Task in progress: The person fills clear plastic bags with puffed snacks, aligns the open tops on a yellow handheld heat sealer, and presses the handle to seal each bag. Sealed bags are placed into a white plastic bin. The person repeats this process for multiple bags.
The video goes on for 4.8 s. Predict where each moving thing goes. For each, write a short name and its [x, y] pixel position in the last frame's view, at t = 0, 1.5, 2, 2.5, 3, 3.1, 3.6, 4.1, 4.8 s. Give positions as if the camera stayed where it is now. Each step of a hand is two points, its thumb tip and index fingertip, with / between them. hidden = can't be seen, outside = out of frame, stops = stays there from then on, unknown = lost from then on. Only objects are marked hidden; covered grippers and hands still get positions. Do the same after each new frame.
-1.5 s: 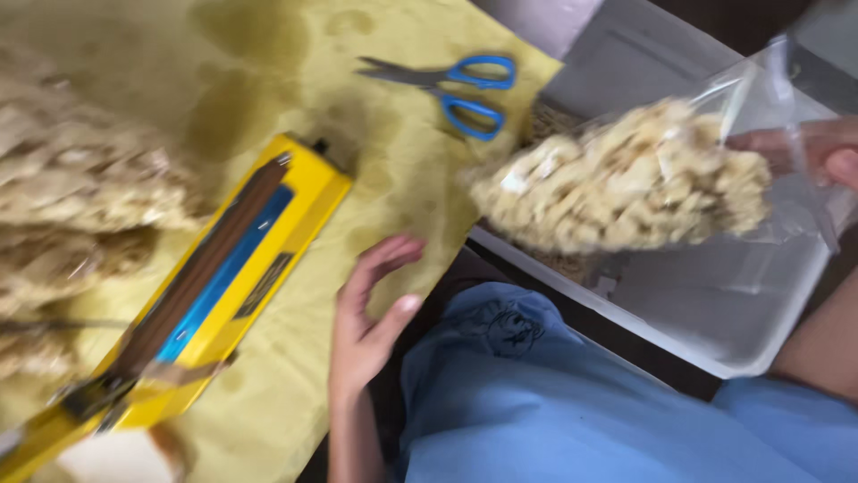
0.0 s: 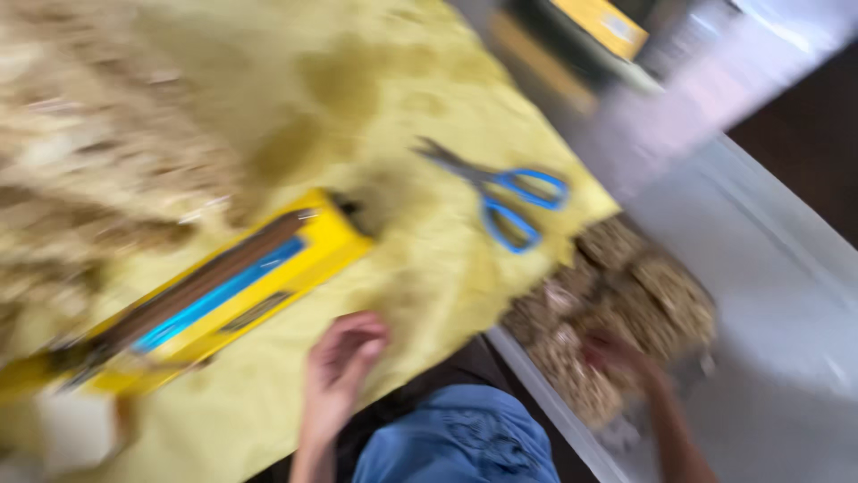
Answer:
clear bag of puffed snacks: [576, 373] hidden [571, 405] stops
clear bag of puffed snacks: hidden outside [295, 375] [297, 357] [233, 457] [213, 463] outside outside outside
left hand: [378, 341]/[376, 318] outside outside/[167, 450] outside outside/[106, 475] outside/[101, 482] outside outside outside

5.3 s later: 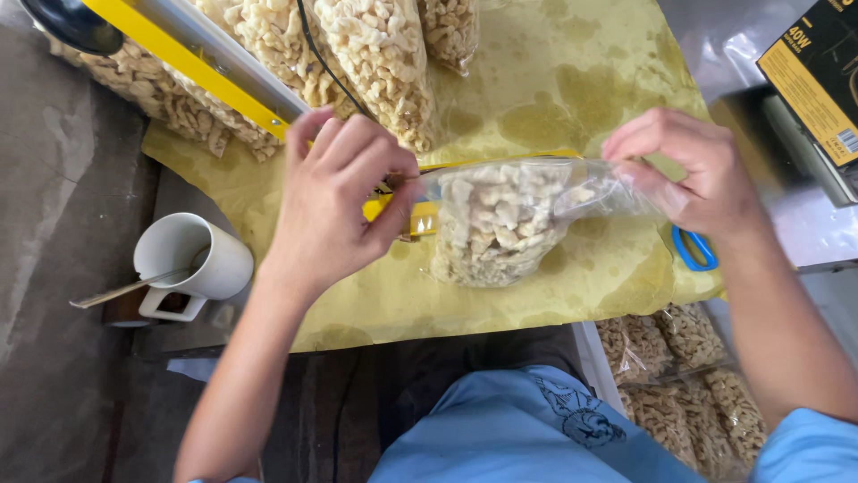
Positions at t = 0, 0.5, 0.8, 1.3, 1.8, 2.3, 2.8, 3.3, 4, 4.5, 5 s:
clear bag of puffed snacks: [499, 221] [508, 218] [513, 209] [495, 209] [481, 222] [491, 269] [500, 274] [500, 274] [505, 273] [504, 276] [500, 279]
yellow heat sealer with lever handle: [241, 91] [241, 91] [241, 91] [241, 91] [241, 91] [241, 91] [241, 91] [241, 91] [241, 91] [241, 91] [410, 106]
left hand: [425, 189]/[410, 167] [462, 171]/[464, 162] [420, 157]/[403, 100] [432, 171]/[428, 154] [430, 181]/[420, 173] [413, 293]/[467, 225] [449, 262]/[492, 259] [444, 263]/[487, 258] [451, 261]/[493, 257] [451, 264]/[492, 257] [446, 267]/[487, 260]
right hand: [609, 168]/[613, 156] [584, 152]/[574, 154] [633, 114]/[661, 44] [603, 134]/[604, 120] [520, 170]/[519, 151] [517, 180]/[520, 161] [474, 169]/[478, 160] [482, 161]/[481, 156] [424, 168]/[427, 171] [359, 79]/[337, 91] outside/[535, 15]

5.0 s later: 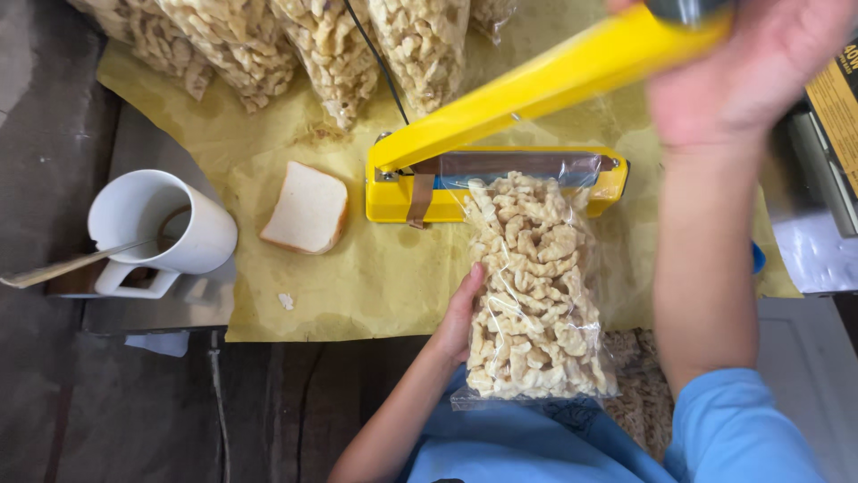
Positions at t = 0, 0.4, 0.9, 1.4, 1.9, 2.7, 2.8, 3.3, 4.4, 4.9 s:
clear bag of puffed snacks: [532, 286] [537, 289] [537, 293] [536, 294] [535, 295] [534, 299] [534, 297] [537, 298] [530, 305] [532, 305]
yellow heat sealer with lever handle: [523, 91] [508, 149] [506, 153] [510, 152] [509, 152] [507, 158] [506, 156] [509, 158] [502, 160] [498, 165]
right hand: outside [617, 125]/[582, 124] [614, 127]/[589, 134] [616, 129]/[595, 138] [616, 130]/[599, 138] [616, 134]/[595, 142] [615, 134]/[595, 142] [618, 134]/[598, 141] [616, 131]/[604, 139] [618, 96]/[600, 122]

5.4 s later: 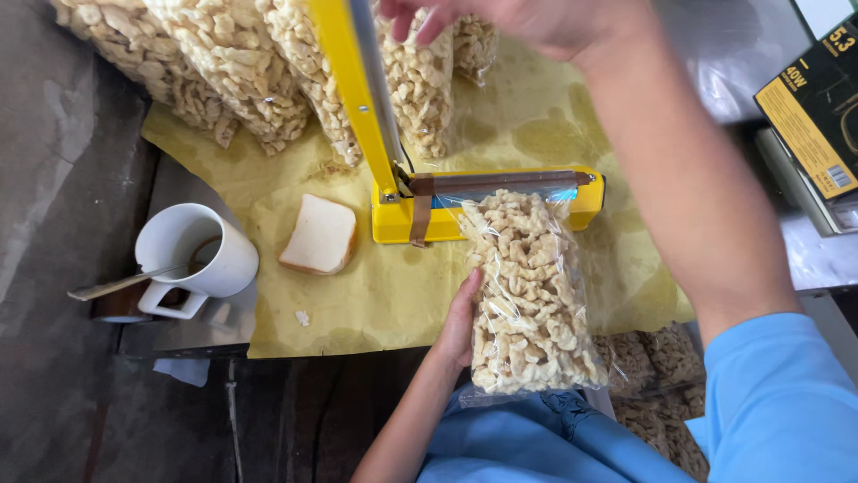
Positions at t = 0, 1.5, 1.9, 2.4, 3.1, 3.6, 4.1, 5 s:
clear bag of puffed snacks: [528, 293] [522, 285] [529, 281] [552, 293] [646, 381] [727, 419] outside outside
yellow heat sealer with lever handle: [355, 81] [315, 46] stops
left hand: [477, 271]/[517, 269] [476, 264]/[514, 260] [500, 277]/[502, 252] [535, 336]/[527, 251] [636, 395]/[663, 340] [705, 419]/[711, 380] [675, 452]/[675, 424] [666, 353]/[680, 325]
right hand: [426, 25]/[388, 15] [463, 172]/[466, 147] [438, 168]/[432, 157] [621, 193]/[599, 190] [775, 390]/[771, 390] outside outside outside

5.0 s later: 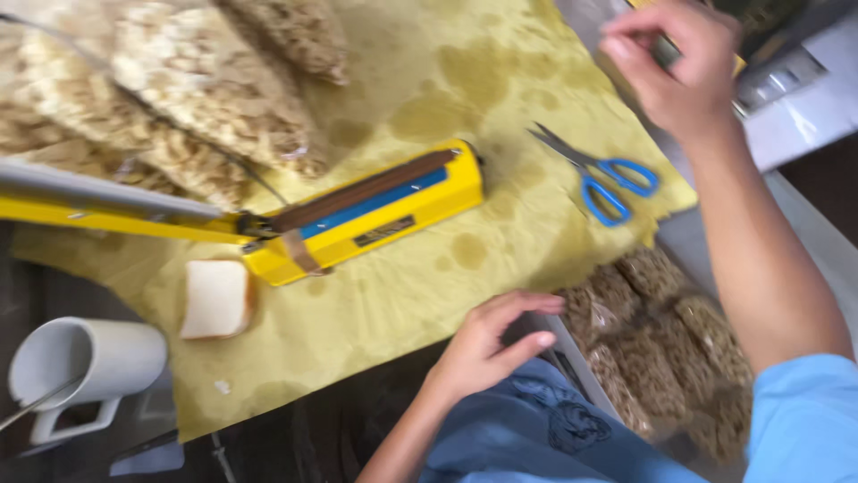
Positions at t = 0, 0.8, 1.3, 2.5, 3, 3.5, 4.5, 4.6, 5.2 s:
clear bag of puffed snacks: [295, 34] [345, 151] [389, 254] [403, 267] [397, 274] [405, 277] [372, 257] [380, 254] [375, 250]
left hand: [543, 343]/[549, 308] [326, 324]/[308, 298] [397, 368]/[294, 229] [420, 375]/[354, 276] [423, 369]/[350, 283] [419, 371]/[361, 285] [436, 333]/[394, 272] unknown

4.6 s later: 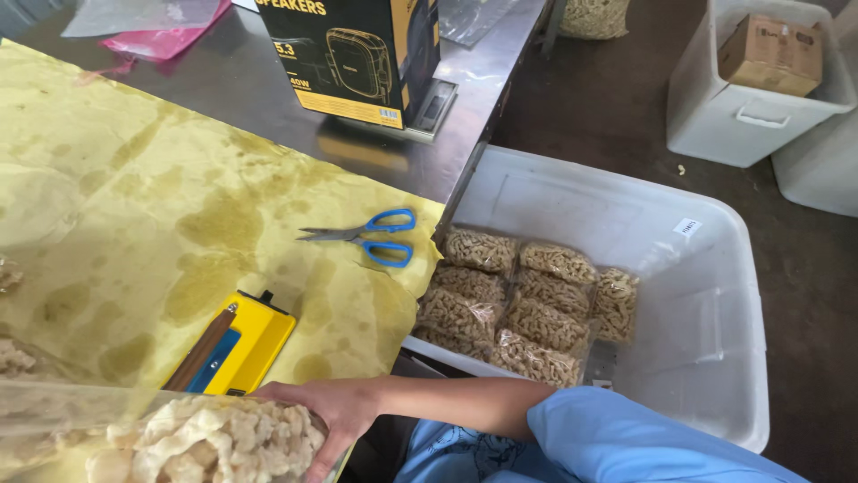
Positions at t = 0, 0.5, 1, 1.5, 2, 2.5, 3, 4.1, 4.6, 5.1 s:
clear bag of puffed snacks: [214, 440] [211, 440] [208, 439] [168, 434] [160, 446] [157, 447] [179, 422] [167, 467] [154, 481] outside
right hand: [315, 480]/[250, 406] [312, 463]/[261, 384] [333, 456]/[276, 388] [273, 456]/[206, 381] [217, 456]/[114, 367] [215, 456]/[128, 384] [237, 410]/[183, 366] [128, 436]/[115, 414] [133, 374]/[89, 389] [110, 358]/[127, 356]

